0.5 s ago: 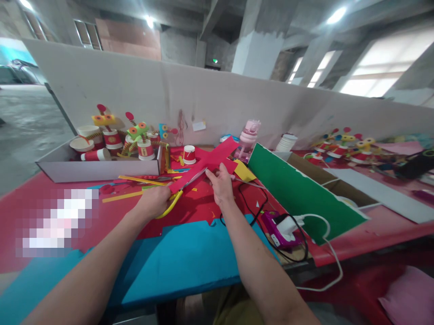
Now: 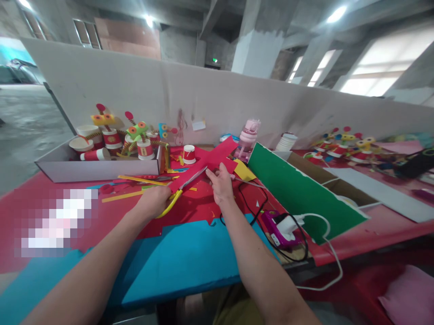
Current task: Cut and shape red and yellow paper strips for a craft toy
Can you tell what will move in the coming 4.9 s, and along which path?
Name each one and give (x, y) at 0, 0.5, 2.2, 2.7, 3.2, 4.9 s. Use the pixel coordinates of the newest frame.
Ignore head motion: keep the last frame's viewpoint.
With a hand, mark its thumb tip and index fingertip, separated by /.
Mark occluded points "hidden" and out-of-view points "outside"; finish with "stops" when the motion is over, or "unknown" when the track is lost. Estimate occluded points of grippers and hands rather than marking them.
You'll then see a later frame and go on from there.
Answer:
long red paper strip: hidden (206, 162) (206, 163) (205, 163) (203, 164) (205, 171)
left hand: (171, 197)/(166, 201) (172, 197)/(166, 202) (174, 197)/(167, 202) (176, 196)/(175, 192) (176, 196)/(178, 188) (180, 198)/(177, 197)

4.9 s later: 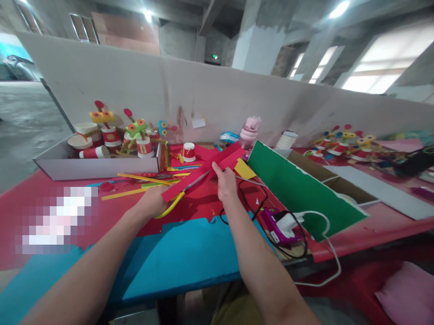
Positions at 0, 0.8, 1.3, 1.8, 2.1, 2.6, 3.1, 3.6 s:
long red paper strip: (205, 169) (205, 169) (205, 169) (202, 170) (201, 168) (203, 164) (198, 163) (201, 164)
right hand: (215, 163)/(214, 169) (214, 162)/(214, 168) (214, 162)/(214, 167) (217, 160)/(220, 171) (212, 162)/(217, 172) (212, 160)/(215, 170) (204, 161)/(211, 169) (211, 161)/(214, 170)

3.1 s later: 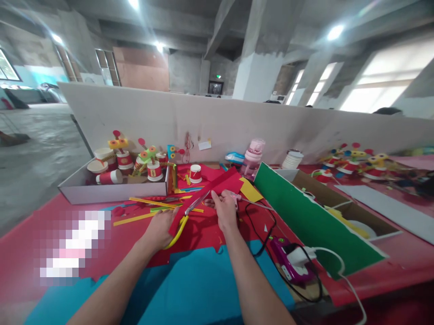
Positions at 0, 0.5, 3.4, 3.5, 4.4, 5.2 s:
yellow-handled scissors: (186, 215) (193, 216) hidden hidden hidden (197, 219)
long red paper strip: (205, 191) (208, 193) (206, 197) (206, 197) (204, 199) (205, 200)
left hand: (182, 226)/(185, 215) (192, 225)/(190, 225) unknown
right hand: (211, 191)/(217, 197) (217, 190)/(220, 198) (214, 195)/(214, 200) (214, 195)/(214, 200) (218, 191)/(218, 196) (221, 189)/(222, 198)

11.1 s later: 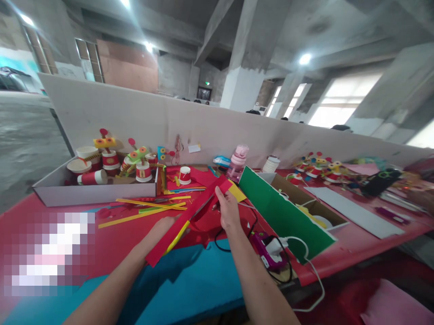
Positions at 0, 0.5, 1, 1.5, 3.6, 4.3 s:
yellow-handled scissors: (188, 222) (188, 222) (188, 222) (187, 222) (181, 218) (180, 218)
left hand: (189, 230)/(184, 227) (189, 231)/(184, 227) (189, 230)/(185, 225) (190, 230)/(184, 228) (180, 225)/(178, 223) (178, 223)/(175, 221)
right hand: (216, 187)/(219, 197) (216, 187)/(219, 197) (217, 187)/(219, 197) (216, 187)/(218, 197) (207, 191)/(207, 196) (203, 191)/(203, 196)

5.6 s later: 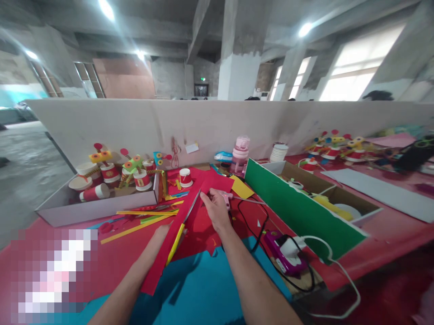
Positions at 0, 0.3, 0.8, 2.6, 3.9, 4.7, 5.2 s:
long red paper strip: (178, 222) (178, 224) (174, 229) (174, 234) (173, 237) stops

